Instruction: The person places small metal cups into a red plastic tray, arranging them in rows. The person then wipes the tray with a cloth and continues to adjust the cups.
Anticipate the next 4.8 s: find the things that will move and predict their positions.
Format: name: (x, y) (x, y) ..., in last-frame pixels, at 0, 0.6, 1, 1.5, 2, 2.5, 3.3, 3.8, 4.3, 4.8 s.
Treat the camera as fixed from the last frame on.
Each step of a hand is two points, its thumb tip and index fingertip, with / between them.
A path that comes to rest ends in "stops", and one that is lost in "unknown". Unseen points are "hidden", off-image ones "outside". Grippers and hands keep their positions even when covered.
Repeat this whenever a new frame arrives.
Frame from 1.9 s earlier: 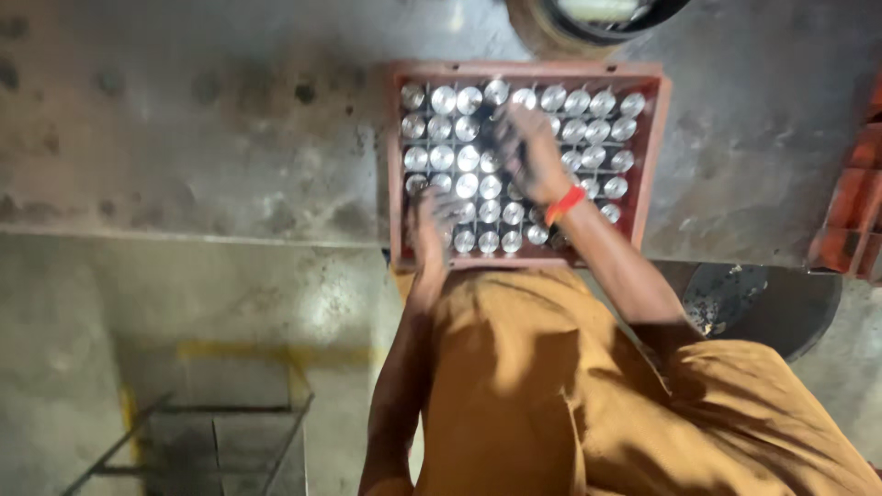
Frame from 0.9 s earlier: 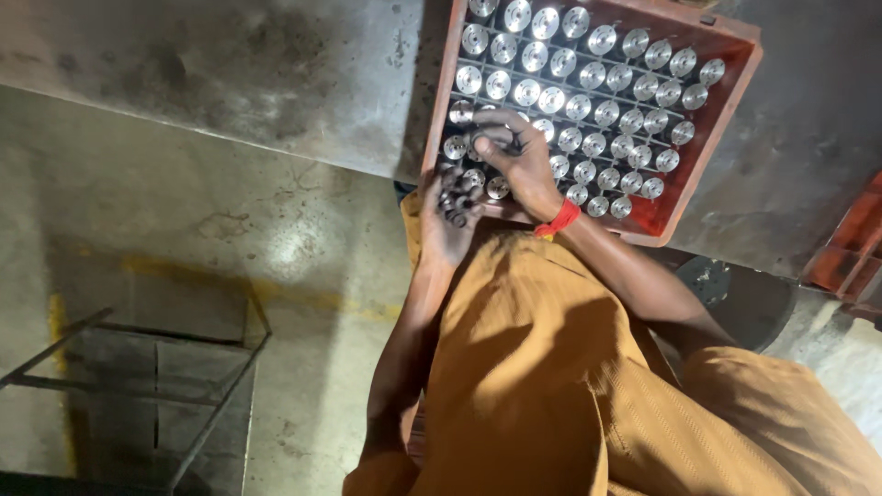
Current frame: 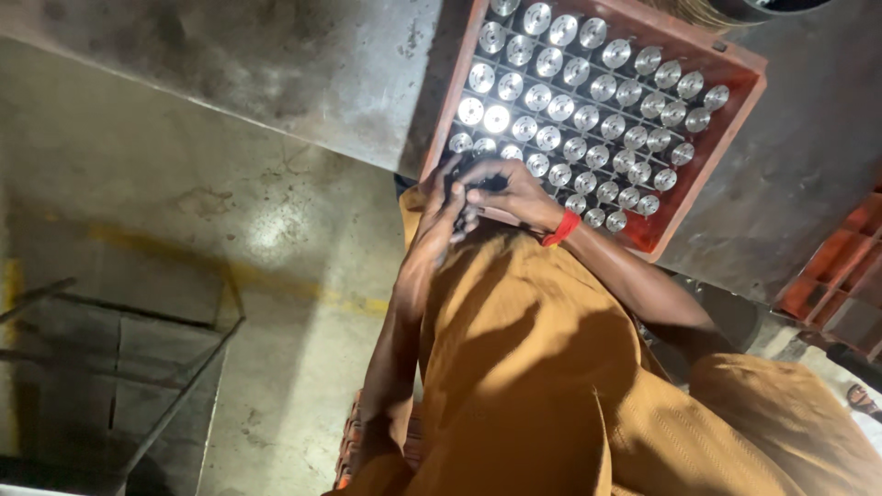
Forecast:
handful of small dark metal caps: (462, 209) (438, 201) (443, 190) (457, 194) (453, 195) (469, 192) (460, 186) (453, 180) (454, 195) (461, 198)
left hand: (459, 183)/(458, 160) (422, 167)/(435, 161) (430, 160)/(444, 156) (454, 165)/(450, 143) (437, 163)/(450, 166) (462, 157)/(470, 164) (449, 150)/(461, 132) (444, 149)/(458, 142) (446, 161)/(450, 160) (463, 168)/(466, 159)
right hand: (469, 192)/(462, 183) (461, 143)/(463, 136) (481, 136)/(483, 122) (478, 132)/(473, 121) (486, 79)/(490, 71) (474, 176)/(466, 157) (494, 38)/(499, 26) (512, 27)/(518, 18) outside (490, 131)/(480, 117)

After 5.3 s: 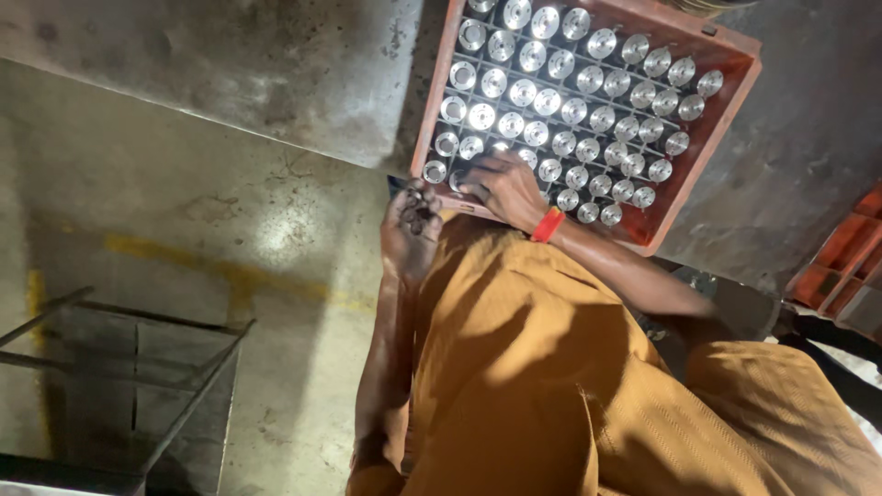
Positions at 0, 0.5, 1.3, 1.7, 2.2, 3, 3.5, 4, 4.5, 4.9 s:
handful of small dark metal caps: (416, 216) (432, 207) (445, 199) (442, 195) (448, 193) (449, 189) (450, 185) (472, 195) (441, 182) (449, 172)
left hand: (404, 192)/(417, 183) (420, 176)/(433, 177) (437, 168)/(441, 178) (430, 164)/(447, 150) (433, 163)/(445, 163) (410, 159)/(457, 133) (375, 159)/(458, 120) (402, 151)/(489, 133) (361, 152)/(450, 113) (371, 141)/(458, 104)
right hand: (473, 185)/(469, 178) (461, 189)/(460, 173) (485, 151)/(483, 144) (468, 148)/(470, 130) (479, 120)/(484, 115) (495, 93)/(498, 85) (488, 133)/(490, 113) (492, 176)/(492, 167) (501, 39)/(506, 35) (505, 84)/(506, 76)

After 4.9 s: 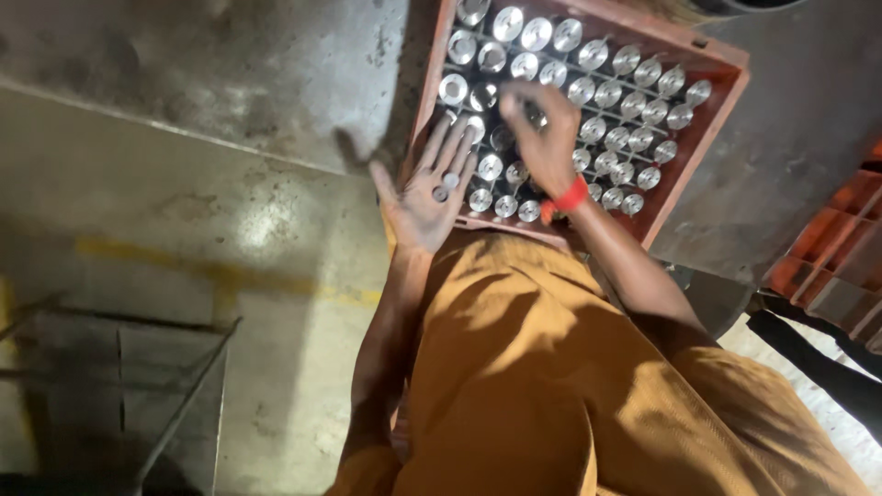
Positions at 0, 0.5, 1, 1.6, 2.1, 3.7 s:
handful of small dark metal caps: (445, 187) (456, 197) (446, 205) hidden hidden hidden
left hand: (366, 159)/(452, 118) (386, 156)/(475, 128) (375, 170)/(459, 131) (394, 194)/(470, 162) (355, 210)/(418, 165) (334, 121)/(394, 121)
right hand: (500, 99)/(500, 89) (504, 139)/(508, 134) (509, 22)/(512, 17) (489, 220)/(487, 208) (477, 208)/(483, 201) (695, 2)/(661, 10)

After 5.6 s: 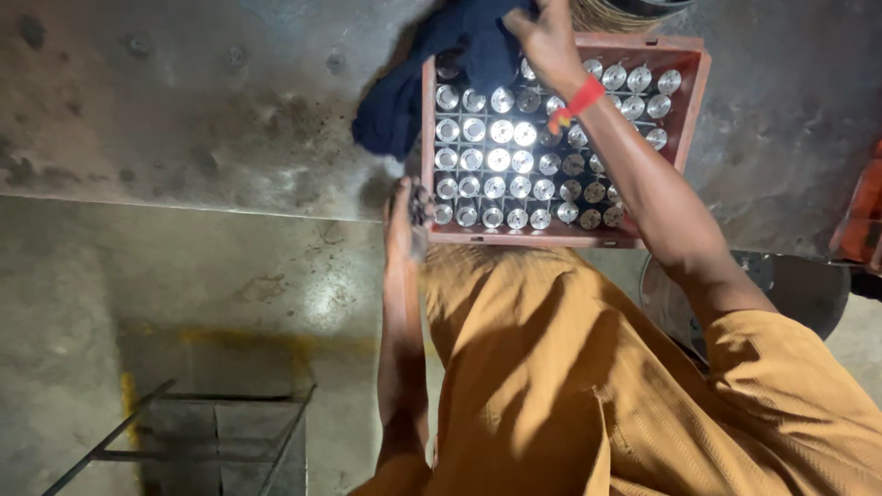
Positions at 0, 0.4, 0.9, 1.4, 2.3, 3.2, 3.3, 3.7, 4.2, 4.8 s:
handful of small dark metal caps: (419, 207) (461, 216) (513, 226) (488, 216) (459, 211) (456, 216) (455, 221) (470, 267) (566, 278) (513, 243)
dark blue cloth: (441, 58) (503, 174) (562, 206) (676, 184) (691, 186) hidden hidden hidden hidden hidden
left hand: (406, 178)/(416, 180) (470, 167)/(476, 162) (517, 193)/(519, 183) (491, 188)/(497, 190) (462, 183)/(471, 182) (458, 183)/(467, 183) (457, 189)/(466, 188) (466, 233)/(477, 231) (566, 247)/(567, 240) (510, 214)/(514, 213)
right hand: (501, 19)/outside (545, 141)/(542, 123) (584, 232)/(587, 186) (671, 214)/(690, 175) (654, 209)/(684, 172) outside outside outside outside (544, 209)/(544, 195)

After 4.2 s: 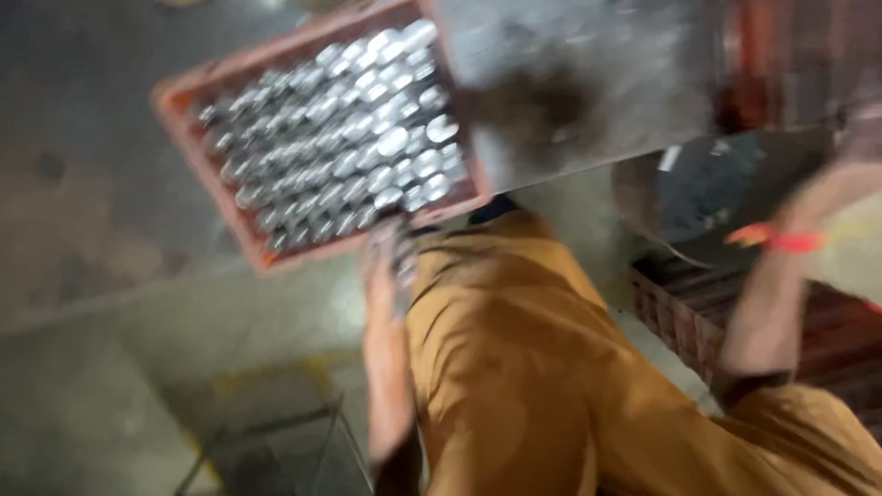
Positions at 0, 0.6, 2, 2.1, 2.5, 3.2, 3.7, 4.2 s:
handful of small dark metal caps: (402, 262) (354, 242) (321, 250) (322, 248) (332, 229) (337, 230) (345, 226) (321, 237)
left hand: (386, 234)/(394, 223) (335, 217)/(347, 213) (297, 227)/(314, 219) (297, 224)/(317, 209) (306, 201)/(317, 188) (305, 203)/(310, 177) (314, 200)/(319, 184) (297, 216)/(310, 203)
right hand: (753, 123)/(751, 128) (365, 200)/(361, 187) (327, 165)/(330, 151) (328, 163)/(333, 146) (330, 198)/(326, 186) (320, 197)/(315, 195) (325, 200)/(320, 197) (315, 135)/(289, 114)

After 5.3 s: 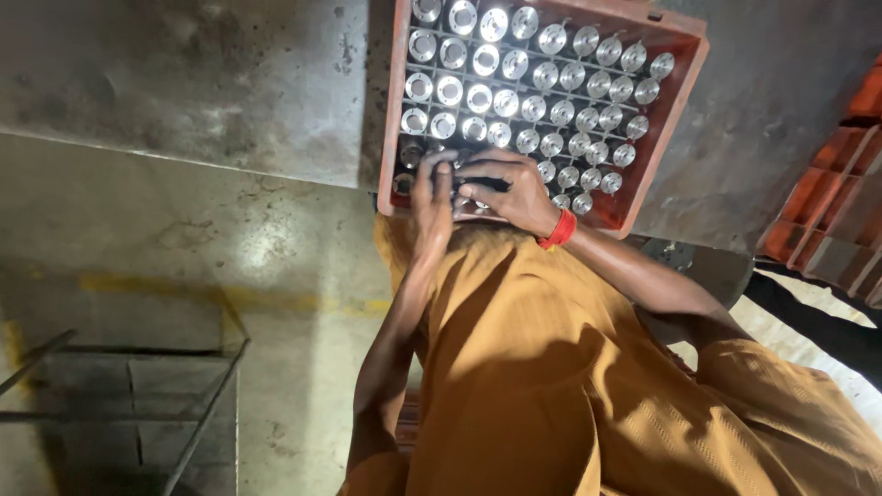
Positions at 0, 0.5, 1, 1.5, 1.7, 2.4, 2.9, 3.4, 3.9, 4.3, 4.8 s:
handful of small dark metal caps: (458, 197) (426, 208) (422, 224) (399, 244) (403, 239) (425, 232) (478, 232) (451, 225) (494, 219) (475, 222) (517, 222)
left hand: (444, 168)/(451, 159) (408, 184)/(426, 180) (406, 199)/(423, 197) (382, 224)/(399, 219) (386, 219)/(404, 216) (410, 208)/(430, 201) (478, 200)/(487, 192) (445, 196)/(462, 194) (501, 192)/(509, 184) (474, 188)/(484, 190) (525, 193)/(534, 185)
right hand: (465, 187)/(463, 171) (496, 24)/(496, 12) (496, 89)/(495, 79) (493, 141)/(457, 135) (481, 140)/(462, 135) (476, 203)/(477, 197) (502, 213)/(502, 204) (496, 204)/(502, 199) (525, 202)/(524, 192) (516, 193)/(522, 186) (546, 205)/(544, 192)

